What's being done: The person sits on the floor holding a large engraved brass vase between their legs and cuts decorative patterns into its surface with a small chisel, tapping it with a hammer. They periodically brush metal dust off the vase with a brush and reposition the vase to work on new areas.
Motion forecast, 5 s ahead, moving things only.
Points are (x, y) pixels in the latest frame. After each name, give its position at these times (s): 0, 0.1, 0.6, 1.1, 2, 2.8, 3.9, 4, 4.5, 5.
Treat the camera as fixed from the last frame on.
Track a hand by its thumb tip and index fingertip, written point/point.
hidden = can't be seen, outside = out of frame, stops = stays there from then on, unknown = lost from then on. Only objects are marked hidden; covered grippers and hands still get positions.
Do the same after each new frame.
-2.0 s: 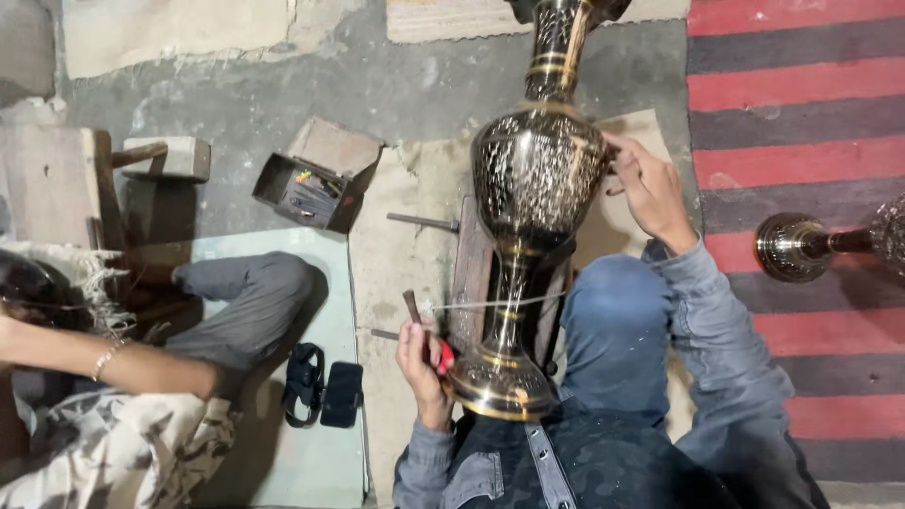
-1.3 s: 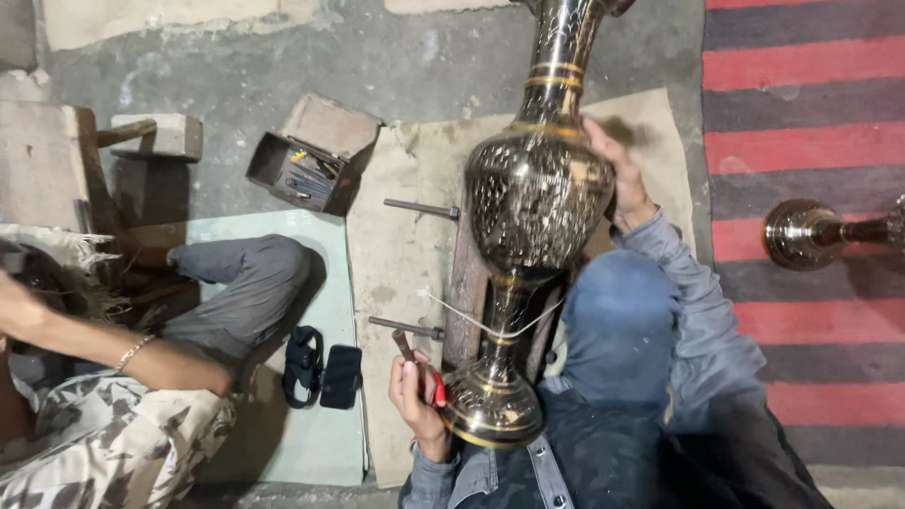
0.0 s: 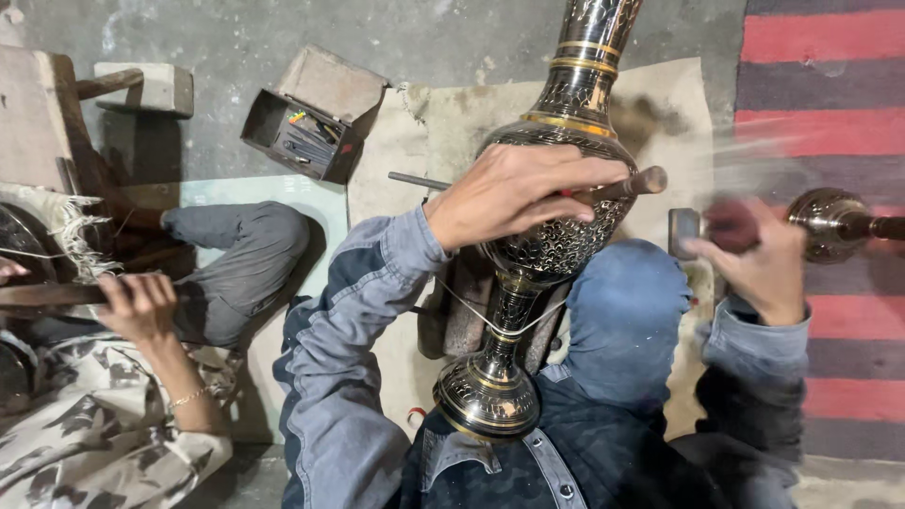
small chisel with red grip: (611, 188) (620, 192) (637, 204) (631, 176) (628, 179) (608, 189) (607, 190) (603, 190) (604, 173) (489, 116)
wooden mallet stick with red, black and white tape: (735, 205) (797, 186) (853, 219) (863, 151) (797, 152) (870, 153) (881, 156) (819, 166) (832, 187) (706, 217)
left hand: (589, 218)/(621, 169) (593, 214)/(632, 171) (596, 219)/(644, 177) (598, 203)/(629, 152) (602, 197)/(639, 154) (579, 218)/(610, 165) (578, 215)/(613, 167) (576, 215)/(611, 165) (582, 208)/(612, 154) (523, 150)/(510, 96)
right hand: (705, 230)/(733, 212) (743, 210)/(776, 194) (794, 178)/(830, 164) (778, 135)/(801, 129) (798, 169)/(829, 163) (769, 146)/(804, 148) (809, 166)/(835, 149) (821, 170)/(847, 155) (820, 187)/(853, 160) (692, 210)/(727, 196)

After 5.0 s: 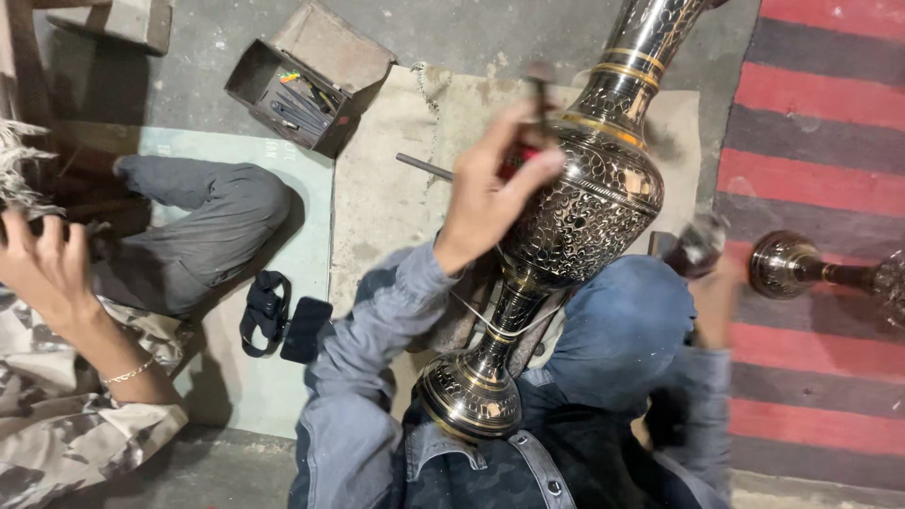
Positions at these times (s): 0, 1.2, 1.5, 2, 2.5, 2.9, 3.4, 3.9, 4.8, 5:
small chisel with red grip: (537, 120) (573, 192) (575, 191) (577, 191) (580, 193) (569, 205) (566, 203) (502, 177) (405, 287) (437, 258)
wooden mallet stick with red, black and white tape: (699, 247) (670, 108) (783, 103) (655, 112) (752, 118) (689, 131) (714, 120) (699, 194) (726, 195) (692, 244)
left hand: (565, 160)/(564, 104) (586, 210)/(575, 165) (587, 211)/(578, 167) (590, 211)/(583, 170) (588, 214)/(583, 177) (588, 213)/(582, 184) (587, 203)/(575, 170) (541, 188)/(524, 155) (430, 301)/(415, 275) (457, 283)/(445, 248)
right hand: (688, 239)/(719, 231) (760, 147)/(746, 90) (762, 147)/(749, 107) (720, 145)/(722, 124) (741, 165)/(733, 108) (770, 171)/(774, 118) (797, 153)/(795, 122) (746, 210)/(760, 201) (674, 231)/(703, 212) (636, 250)/(659, 235)

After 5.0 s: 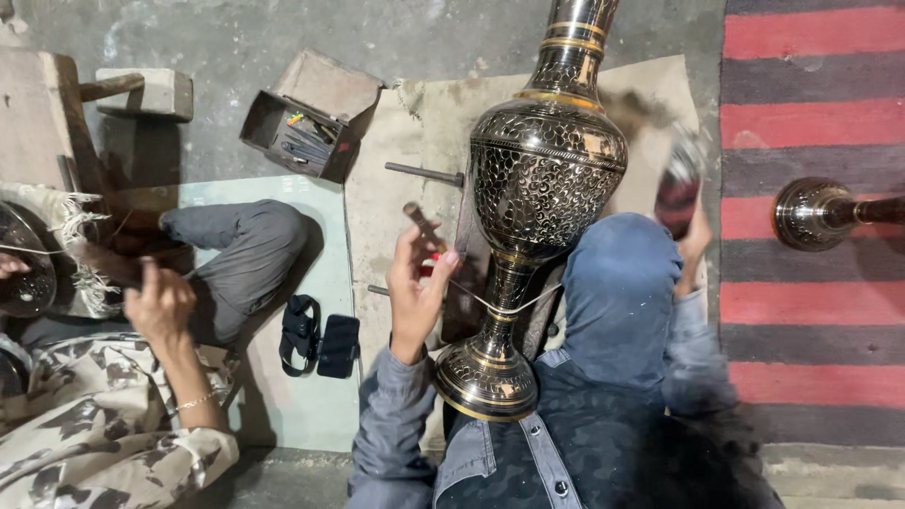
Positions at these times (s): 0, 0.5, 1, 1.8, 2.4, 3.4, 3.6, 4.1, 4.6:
large engraved black and brass vase: (544, 184) (539, 188) (538, 210) (532, 188) stops
small chisel with red grip: (427, 236) (438, 337) (439, 300) (523, 177) (581, 172) (575, 170) (565, 177) (580, 165) (583, 164)
wooden mallet stick with red, black and white tape: (680, 184) (698, 108) (667, 106) (670, 144) (794, 110) (736, 102) (684, 121) (812, 79) (807, 81)
left hand: (450, 257)/(434, 226) (435, 340)/(438, 319) (430, 299)/(437, 292) (553, 192)/(534, 148) (572, 200)/(579, 147) (572, 199)/(575, 149) (569, 198)/(573, 147) stops
right hand: (625, 200)/(646, 182) (650, 137)/(642, 125) (638, 162)/(646, 145) (729, 161)/(733, 134) (747, 117)/(765, 83) (723, 113)/(733, 84) (724, 125)/(726, 98) (707, 111)/(726, 90) (713, 108)/(728, 106)

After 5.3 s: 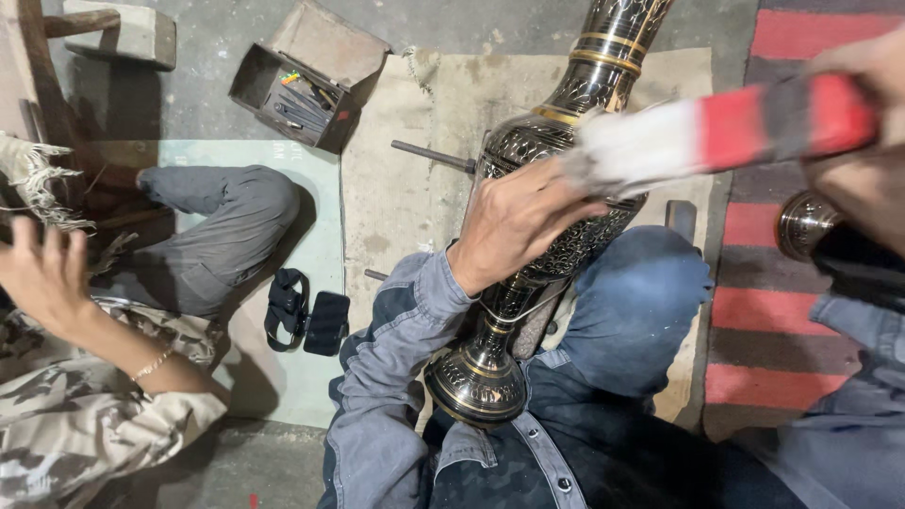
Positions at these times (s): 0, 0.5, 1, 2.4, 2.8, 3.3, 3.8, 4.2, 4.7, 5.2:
large engraved black and brass vase: (560, 202) (560, 202) (560, 202) (556, 208) (559, 202) (565, 179) (565, 179) (566, 177) (568, 172) (576, 165)
small chisel with red grip: (617, 182) (617, 180) (611, 184) (410, 328) (417, 354) (411, 277) (432, 236) (426, 303) (431, 318) (484, 164)
wooden mallet stick with red, black and white tape: (721, 131) (869, 101) (749, 126) hidden hidden hidden hidden (828, 164) (708, 117) (699, 249)
left hand: (597, 210)/(605, 169) (602, 208)/(614, 158) (601, 208)/(608, 162) (398, 323)/(412, 311) (401, 356)/(422, 337) (421, 289)/(420, 276) (450, 253)/(439, 225) (421, 304)/(432, 287) (417, 321)/(433, 308) (509, 195)/(499, 166)
right hand: (767, 130)/(768, 118) (776, 126)/(786, 132) (773, 141)/(763, 109) (691, 184)/(687, 178) (644, 126)/(605, 89) (675, 170)/(689, 154) (631, 240)/(652, 218) (722, 213)/(744, 188) (662, 183)/(667, 160) (669, 221)/(693, 210)

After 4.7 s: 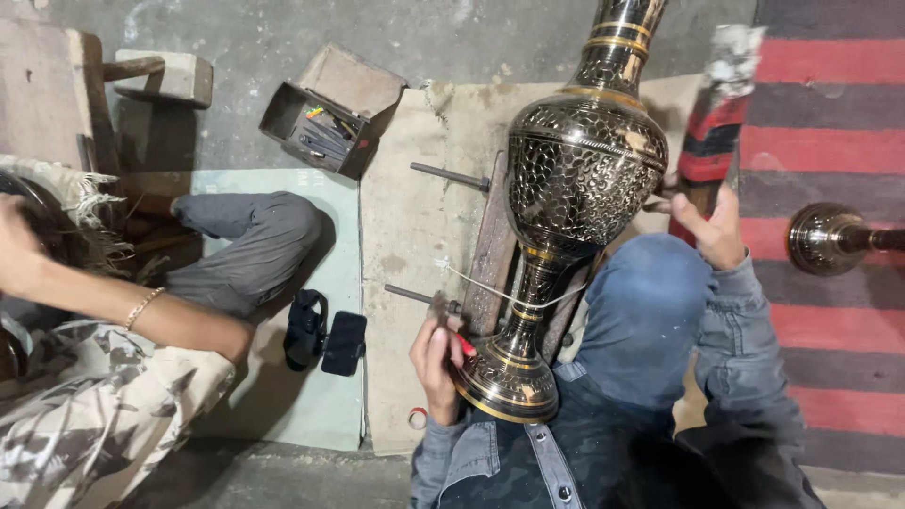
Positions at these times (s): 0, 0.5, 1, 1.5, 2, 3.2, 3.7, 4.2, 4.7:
small chisel with red grip: (451, 327) (503, 172) (609, 173) (648, 192) (650, 197) (652, 195) (665, 200) (566, 131) (636, 148)
wooden mallet stick with red, black and white tape: (713, 127) (713, 255) (775, 186) (885, 207) (867, 218) (799, 211) (903, 242) (711, 268) (900, 126)
left hand: (438, 329)/(453, 318) (527, 201)/(517, 174) (613, 208)/(633, 155) (618, 210)/(654, 168) (618, 213)/(661, 177) (626, 212)/(676, 178) (631, 209)/(679, 178) (590, 149)/(588, 87) (620, 193)/(646, 135)
right hand: (673, 190)/(676, 169) (681, 229)/(705, 218) (744, 192)/(778, 170) (792, 182)/(817, 160) (794, 192)/(829, 169) (813, 197)/(834, 198) (804, 225)/(816, 212) (667, 235)/(690, 223) (817, 134)/(862, 99)

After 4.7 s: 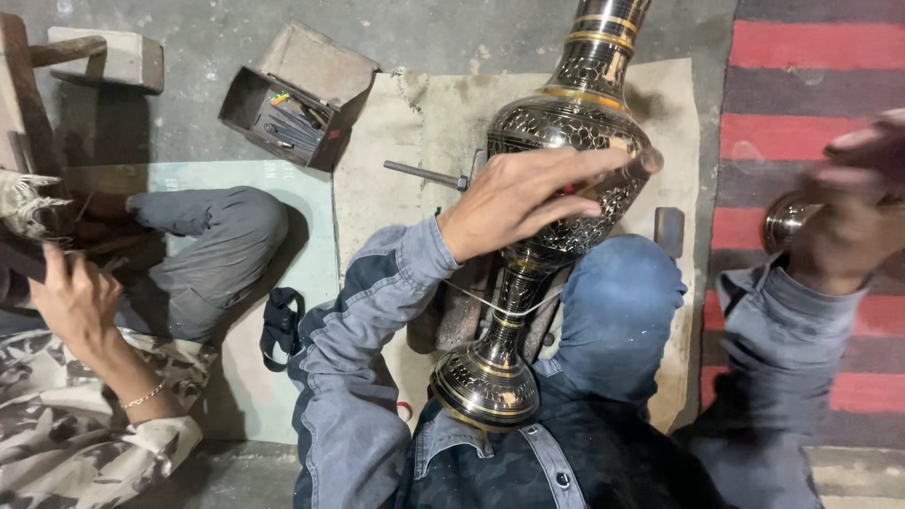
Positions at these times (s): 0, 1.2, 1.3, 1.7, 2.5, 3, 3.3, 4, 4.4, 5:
small chisel with red grip: (611, 173) (624, 181) (604, 190) (627, 180) (629, 177) (500, 105) (563, 151) (595, 166) (601, 166) (570, 185)
wooden mallet stick with red, black and white tape: (870, 158) (847, 142) (735, 153) (837, 138) (835, 130) (671, 238) (700, 210) (827, 89) (830, 111) (721, 132)
left hand: (595, 217)/(621, 159) (596, 211)/(618, 166) (596, 211)/(614, 171) (596, 210)/(622, 158) (598, 208)/(623, 154) (533, 145)/(517, 90) (572, 193)/(562, 131) (583, 196)/(586, 144) (583, 197)/(587, 154) (581, 198)/(582, 160)
right hand: (789, 161)/(835, 127) (750, 142)/(774, 113) (744, 150)/(773, 128) (741, 135)/(765, 119) (748, 133)/(767, 138) (632, 227)/(649, 219) (611, 245)/(637, 232) (746, 117)/(740, 92) (738, 127)/(735, 103) (778, 146)/(777, 113)

